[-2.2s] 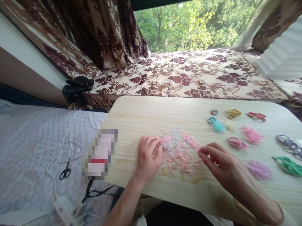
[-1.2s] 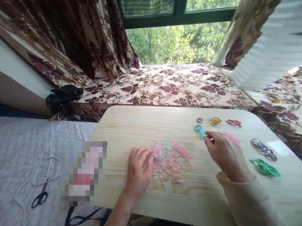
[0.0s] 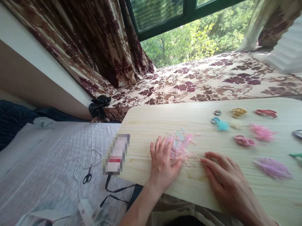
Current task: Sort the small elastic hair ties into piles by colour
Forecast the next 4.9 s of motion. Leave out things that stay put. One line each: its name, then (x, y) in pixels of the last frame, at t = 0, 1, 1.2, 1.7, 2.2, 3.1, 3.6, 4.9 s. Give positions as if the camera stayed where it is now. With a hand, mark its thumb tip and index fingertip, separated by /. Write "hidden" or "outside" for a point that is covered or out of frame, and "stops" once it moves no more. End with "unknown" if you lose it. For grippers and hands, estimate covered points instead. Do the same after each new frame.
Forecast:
small lilac hair tie: (199, 161) (204, 162) (206, 163) (273, 175) (291, 172) hidden hidden hidden
small pale pinkish-purple hair tie: hidden hidden hidden hidden hidden (186, 168) (192, 170) (198, 177)
left hand: (180, 157)/(174, 140) (166, 150)/(165, 143) (166, 151)/(166, 143) (167, 151)/(167, 143) (168, 152)/(167, 144) (167, 151)/(168, 144) (167, 152)/(168, 144) (167, 153)/(169, 147)
right hand: (207, 166)/(200, 159) (209, 163)/(204, 161) (209, 163)/(206, 165) (277, 180)/(267, 174) (301, 178)/(287, 169) (199, 174)/(185, 168) (205, 175)/(194, 171) (205, 178)/(202, 177)

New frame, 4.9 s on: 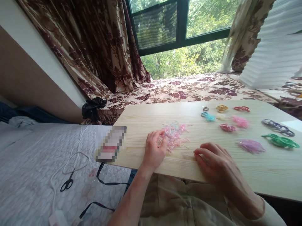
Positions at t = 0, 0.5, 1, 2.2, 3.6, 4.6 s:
small pale pinkish-purple hair tie: (193, 155) (204, 160) (202, 159) (268, 151) (261, 143) (250, 140)
left hand: (164, 137)/(166, 133) (165, 138)/(167, 135) (165, 138)/(167, 135) (167, 139)/(167, 136) (169, 131)/(166, 127) unknown
right hand: (198, 153)/(196, 155) (218, 166)/(212, 162) (210, 159)/(206, 161) (276, 152)/(268, 153) (271, 145)/(263, 145) (255, 140)/(251, 143)

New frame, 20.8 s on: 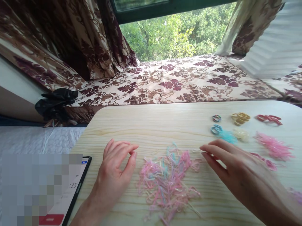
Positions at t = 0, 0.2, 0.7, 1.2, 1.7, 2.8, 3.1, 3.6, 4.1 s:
small cream hair tie: (196, 150) (196, 149) (221, 141) (244, 137) hidden hidden hidden hidden hidden
left hand: (133, 153)/(138, 150) (132, 153)/(137, 149) (134, 153)/(139, 150) (135, 153)/(139, 151) (136, 169)/(143, 159) (133, 188)/(139, 176) stops
right hand: (206, 153)/(202, 156) (202, 149)/(202, 156) (228, 142)/(226, 148) (266, 135)/(262, 144) (207, 164)/(198, 158) (205, 172)/(185, 169) (206, 174)/(189, 174) (206, 173)/(187, 171) (205, 174)/(186, 173)

